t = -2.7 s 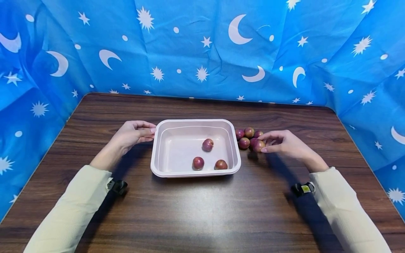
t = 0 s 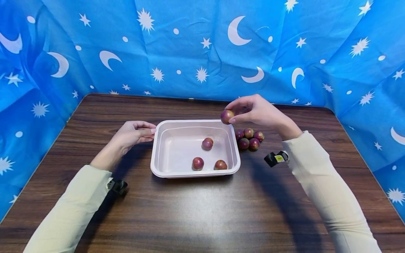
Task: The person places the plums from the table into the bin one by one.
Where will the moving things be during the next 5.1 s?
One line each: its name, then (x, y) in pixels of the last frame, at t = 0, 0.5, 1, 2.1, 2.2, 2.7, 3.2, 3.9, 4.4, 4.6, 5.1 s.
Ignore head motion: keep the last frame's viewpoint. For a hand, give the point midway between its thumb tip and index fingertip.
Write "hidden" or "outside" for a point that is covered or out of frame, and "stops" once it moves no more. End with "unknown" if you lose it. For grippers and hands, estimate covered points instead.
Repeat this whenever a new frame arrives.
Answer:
red-purple plum: (227, 117) (218, 124) (212, 133) (210, 167) stops
right hand: (225, 116) (215, 123) (210, 129) (223, 125) (224, 125) (235, 122) (244, 126) (252, 135) (254, 140) (254, 141) (256, 144)

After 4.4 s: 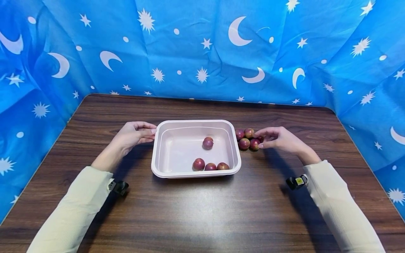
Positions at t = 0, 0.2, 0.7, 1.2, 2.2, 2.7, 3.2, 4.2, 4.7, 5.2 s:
red-purple plum: (255, 144) (255, 144) (256, 147) (254, 151) (253, 152) (255, 152) (257, 149) (258, 132) (253, 121) (243, 114)
right hand: (255, 141) (256, 141) (257, 145) (256, 149) (253, 151) (255, 150) (256, 148) (258, 130) (252, 120) (242, 114)

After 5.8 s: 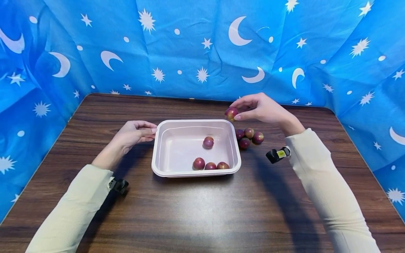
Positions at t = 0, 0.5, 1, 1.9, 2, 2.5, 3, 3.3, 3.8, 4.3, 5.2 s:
red-purple plum: (232, 114) (220, 121) (209, 129) (217, 158) stops
right hand: (230, 113) (218, 120) (208, 127) (214, 126) (215, 126) (222, 124) (230, 122) (236, 122) (246, 122) (257, 125) (260, 134)

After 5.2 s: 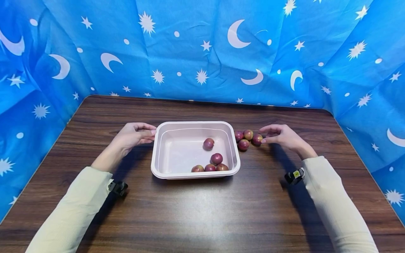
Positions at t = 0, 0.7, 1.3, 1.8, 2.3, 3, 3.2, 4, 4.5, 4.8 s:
red-purple plum: (257, 140) (257, 139) (257, 140) (258, 140) (258, 140) (259, 137) (260, 135) (256, 125) (252, 116) (245, 113)
right hand: (259, 135) (257, 139) (257, 139) (257, 139) (258, 139) (259, 136) (259, 134) (256, 124) (251, 116) (244, 113)

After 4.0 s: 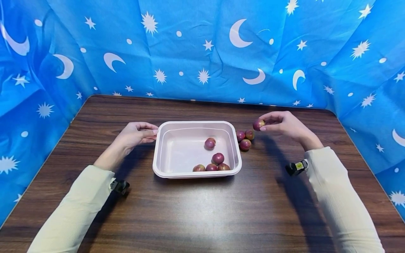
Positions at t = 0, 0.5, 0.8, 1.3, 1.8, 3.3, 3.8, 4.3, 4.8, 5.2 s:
red-purple plum: (258, 124) (253, 116) (247, 113) (233, 116) (224, 124) (221, 146) stops
right hand: (258, 124) (252, 116) (246, 113) (232, 117) (222, 124) (231, 123) (239, 120) (248, 123) (253, 126) (255, 127)

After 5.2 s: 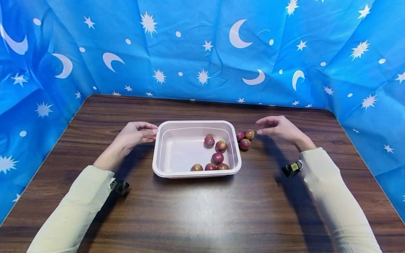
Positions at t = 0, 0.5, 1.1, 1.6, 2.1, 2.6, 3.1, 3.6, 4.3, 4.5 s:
reddish-yellow plum: (249, 134) (249, 134) (249, 135) (250, 135) (251, 134) (252, 135) (254, 132) (255, 127) (253, 120) (251, 119)
right hand: (255, 128) (253, 132) (250, 134) (249, 134) (250, 133) (251, 134) (252, 130) (252, 126) (250, 120) (249, 118)

